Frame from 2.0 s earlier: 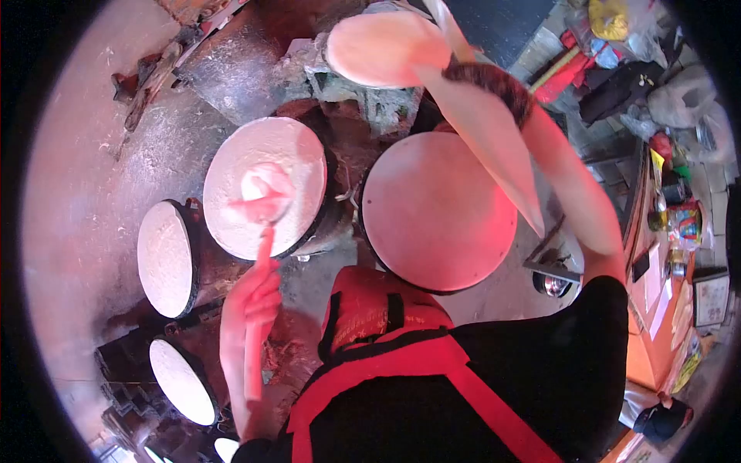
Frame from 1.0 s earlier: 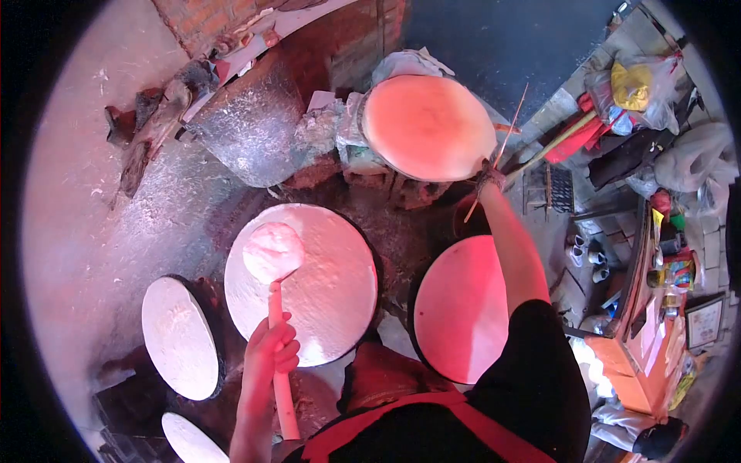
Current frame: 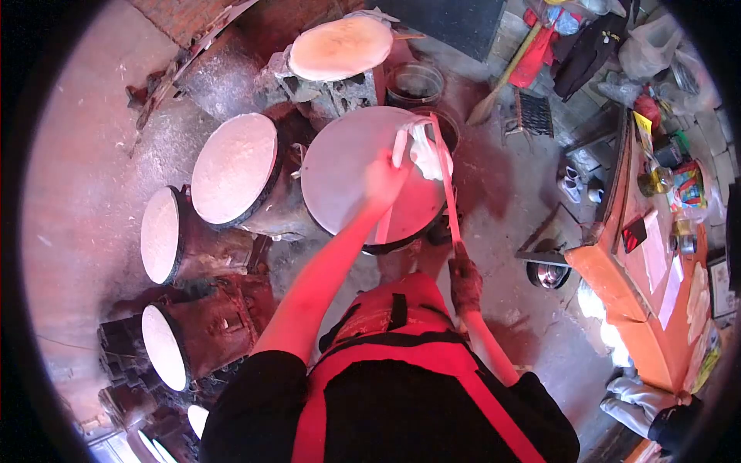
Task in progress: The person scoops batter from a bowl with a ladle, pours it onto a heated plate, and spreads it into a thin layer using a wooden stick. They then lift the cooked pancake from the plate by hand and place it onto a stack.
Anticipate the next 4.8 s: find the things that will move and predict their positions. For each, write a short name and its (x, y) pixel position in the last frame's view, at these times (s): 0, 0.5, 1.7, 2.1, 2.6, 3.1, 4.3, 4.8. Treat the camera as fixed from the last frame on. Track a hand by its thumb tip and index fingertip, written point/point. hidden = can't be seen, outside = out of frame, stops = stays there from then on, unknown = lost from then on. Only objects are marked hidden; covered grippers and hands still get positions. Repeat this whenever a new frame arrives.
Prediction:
long-handled metal ladle: (398, 153) (316, 184) (281, 283) (317, 287) (323, 298) (324, 307) (252, 351) (269, 336)
flat wooden spreading stick: (448, 191) (437, 194) (377, 177) (361, 166) (372, 174) (378, 201) (321, 213) (338, 237)
left hand: (402, 166)/(392, 159) (314, 200)/(326, 198) (287, 295)/(296, 296) (328, 294)/(332, 296) (335, 303)/(340, 307) (338, 314)/(340, 318) (264, 361)/(265, 363) (280, 348)/(281, 351)
right hand: (453, 264)/(462, 243) (418, 219)/(425, 203) (399, 208)/(399, 193) (394, 202)/(390, 191) (421, 192)/(410, 185) (435, 211)/(424, 207) (308, 241)/(308, 234) (339, 255)/(340, 250)

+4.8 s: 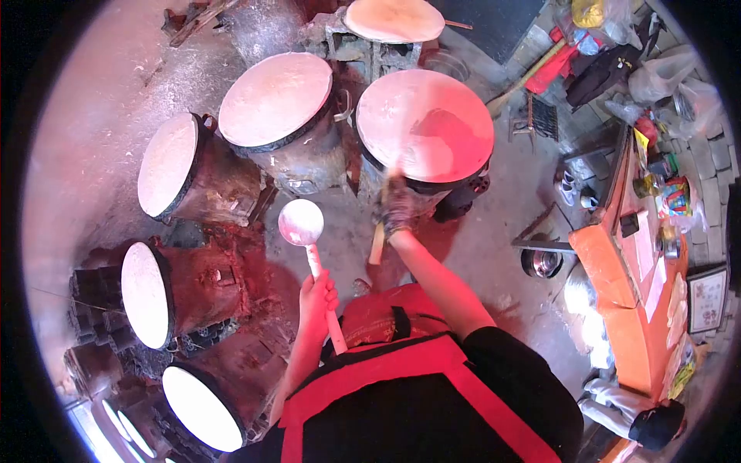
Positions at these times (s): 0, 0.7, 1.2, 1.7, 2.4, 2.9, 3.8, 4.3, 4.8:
long-handled metal ladle: (314, 257) (399, 224) (413, 219) (386, 207) (377, 213) (389, 164) (371, 247) (336, 287) (303, 296)
flat wooden spreading stick: (396, 168) (444, 165) (480, 150) (482, 149) (473, 139) (464, 176) (451, 171) (317, 314) (296, 321)
left hand: (326, 272)/(325, 278) (411, 240)/(410, 245) (428, 233)/(426, 239) (397, 222)/(399, 226) (387, 230)/(386, 233) (396, 170)/(393, 174) (379, 247)/(383, 259) (345, 287)/(347, 289) (306, 296)/(314, 294)
right hand: (395, 184)/(394, 182) (479, 199)/(474, 211) (499, 185)/(493, 189) (476, 176)/(482, 163) (468, 168)/(470, 156) (464, 219)/(466, 208) (473, 213)/(470, 207) (377, 226)/(368, 222) (395, 200)/(397, 200)

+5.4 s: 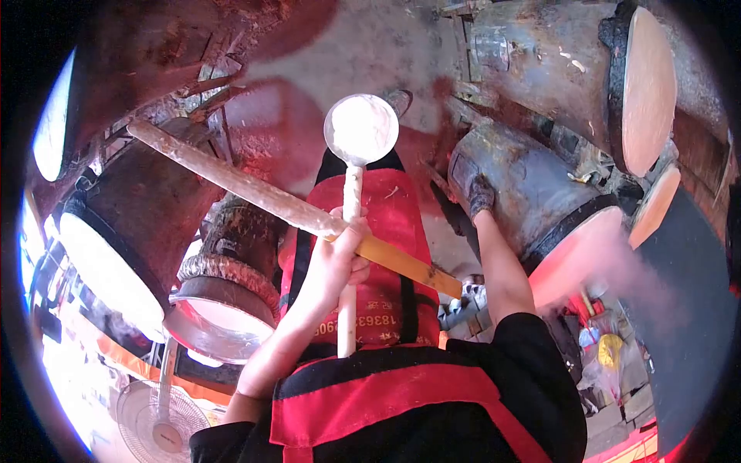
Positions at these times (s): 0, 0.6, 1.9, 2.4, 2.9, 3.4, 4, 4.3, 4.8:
long-handled metal ladle: (353, 194) (367, 181) hidden hidden hidden (732, 238) (576, 447) (379, 449) (258, 389)
flat wooden spreading stick: (289, 208) (298, 199) hidden hidden hidden (720, 287) (543, 462) (387, 444) (229, 381)
thin round pancake: (648, 90) (648, 90) (648, 90) (646, 140) (673, 166) (689, 244) (654, 224) (661, 226) (661, 226)
left hand: (365, 223)/(364, 220) (380, 212)/(377, 212) unknown
right hand: (474, 188)/(474, 179) (474, 183)/(472, 178) (664, 248)/(675, 227) unknown

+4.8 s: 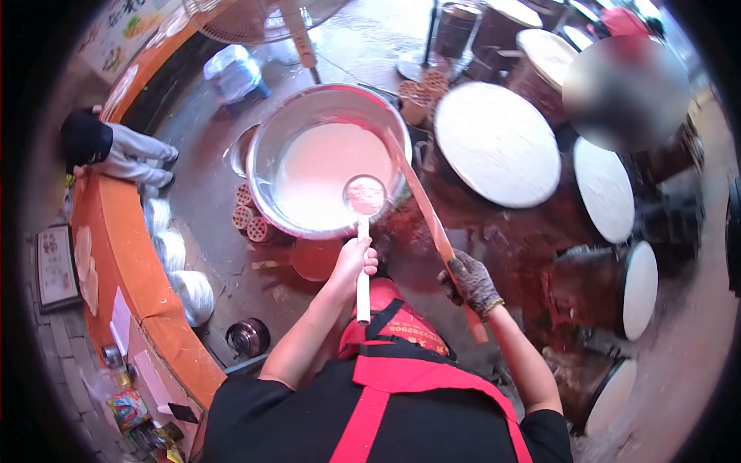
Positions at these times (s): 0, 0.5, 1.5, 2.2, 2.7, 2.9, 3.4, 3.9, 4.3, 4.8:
long-handled metal ladle: (364, 231) (337, 158) (300, 151) (284, 115) (589, 370) (589, 457) outside outside (588, 455) (599, 428)
flat wooden spreading stick: (434, 226) (395, 179) (401, 193) (442, 197) (518, 426) outside outside outside outside outside
left hand: (379, 253)/(381, 258) (338, 161)/(335, 160) (306, 153)/(303, 162) (289, 124)/(284, 129) (579, 377)/(574, 375) (586, 460)/(581, 458) outside outside (584, 454)/(585, 450) (592, 429)/(593, 425)
right hand: (465, 276)/(458, 267) (419, 202)/(418, 190) (485, 249)/(468, 217) (506, 297)/(511, 277) (477, 441)/(478, 438) outside outside outside outside outside

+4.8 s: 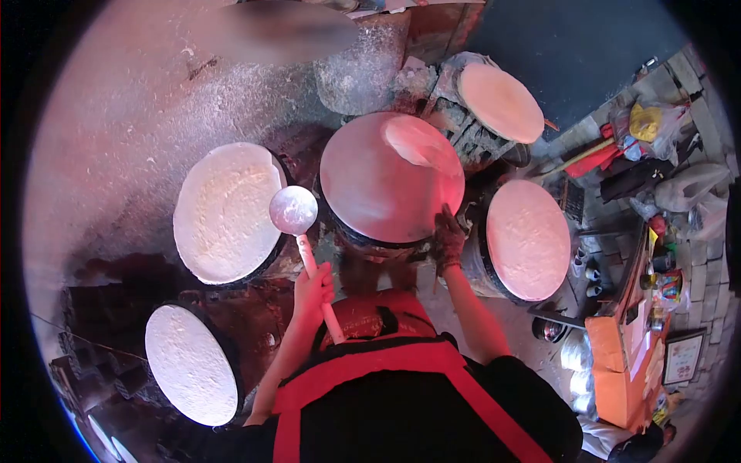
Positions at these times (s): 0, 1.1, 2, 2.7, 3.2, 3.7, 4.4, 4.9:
long-handled metal ladle: (306, 249) (333, 291) (385, 315) (366, 300) (303, 372) (308, 379) (356, 347) (400, 314)
flat wooden spreading stick: (445, 191) (445, 180) (414, 178) (442, 226) (325, 204) (393, 247) (435, 236) (452, 182)
left hand: (327, 265)/(324, 271) (357, 293)/(357, 294) (403, 310)/(401, 305) (385, 307)/(385, 302) (324, 378)/(324, 370) (324, 385)/(329, 377) (376, 352)/(379, 344) (421, 318)/(419, 313)
right hand: (436, 214)/(442, 203) (461, 203)/(453, 190) (455, 187)/(441, 182) (499, 250)/(488, 251) (332, 225)/(326, 229) (392, 265)/(388, 267) (446, 262)/(437, 270) (451, 204)/(444, 206)

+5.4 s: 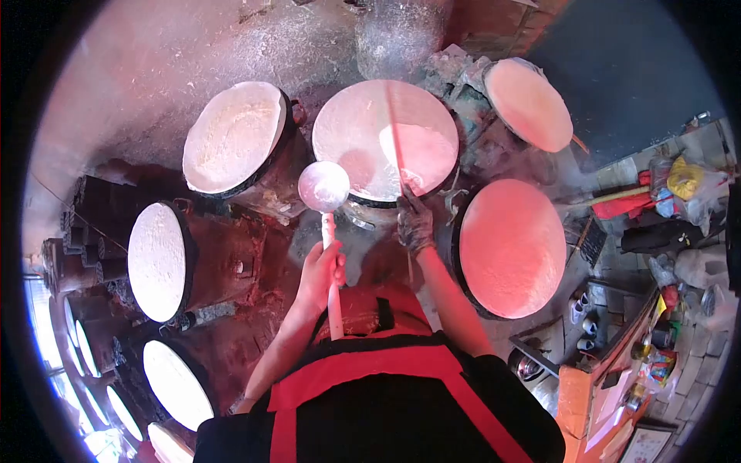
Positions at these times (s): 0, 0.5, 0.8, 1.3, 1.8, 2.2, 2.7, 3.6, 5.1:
long-handled metal ladle: (329, 229) (327, 232) (327, 197) (333, 184) (281, 253) (226, 284) (163, 254) (213, 154) (207, 95)
flat wooden spreading stick: (401, 168) (438, 158) (405, 186) (404, 192) (431, 189) (256, 179) (158, 178) (595, 116) (266, 125)
thin round pancake: (234, 137) (234, 137) (234, 137) (234, 137) (234, 137) (234, 137) (222, 134) (534, 74) (405, 45)
left hand: (336, 244)/(338, 248) (333, 245)/(332, 251) (333, 210)/(332, 215) (338, 185)/(342, 188) (287, 260)/(285, 264) (230, 289)/(234, 285) (170, 255)/(172, 254) (201, 163)/(212, 151) (203, 106)/(204, 104)
right hand: (408, 202)/(412, 189) (434, 185)/(424, 187) (427, 235)/(420, 230) (412, 222)/(400, 223) (431, 240)/(436, 228) (284, 213)/(288, 204) (193, 168)/(199, 160) (584, 103)/(577, 106) (264, 161)/(271, 142)

